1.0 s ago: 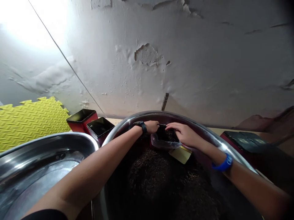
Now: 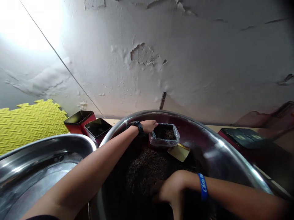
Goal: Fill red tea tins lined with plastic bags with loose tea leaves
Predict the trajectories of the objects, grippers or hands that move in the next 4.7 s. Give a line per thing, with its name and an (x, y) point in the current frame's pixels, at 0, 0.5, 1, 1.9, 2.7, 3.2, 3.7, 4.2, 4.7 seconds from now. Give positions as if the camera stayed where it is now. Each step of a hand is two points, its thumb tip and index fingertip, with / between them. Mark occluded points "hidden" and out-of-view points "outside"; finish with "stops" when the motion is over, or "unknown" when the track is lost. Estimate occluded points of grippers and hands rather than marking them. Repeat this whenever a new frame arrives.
clear plastic liner bag: (164, 137) (164, 137) (164, 137) (166, 133) (164, 128) (167, 123) (165, 124) (171, 126) (169, 125)
left hand: (159, 123)/(157, 126) (159, 123)/(155, 128) (159, 125)/(157, 129) (158, 123)/(155, 129) (157, 119)/(156, 119) (151, 114)/(150, 114) (162, 122)/(162, 124) (167, 129)/(167, 129) (167, 126)/(165, 126)
right hand: outside (165, 178)/(157, 180) (171, 135)/(163, 136) unknown

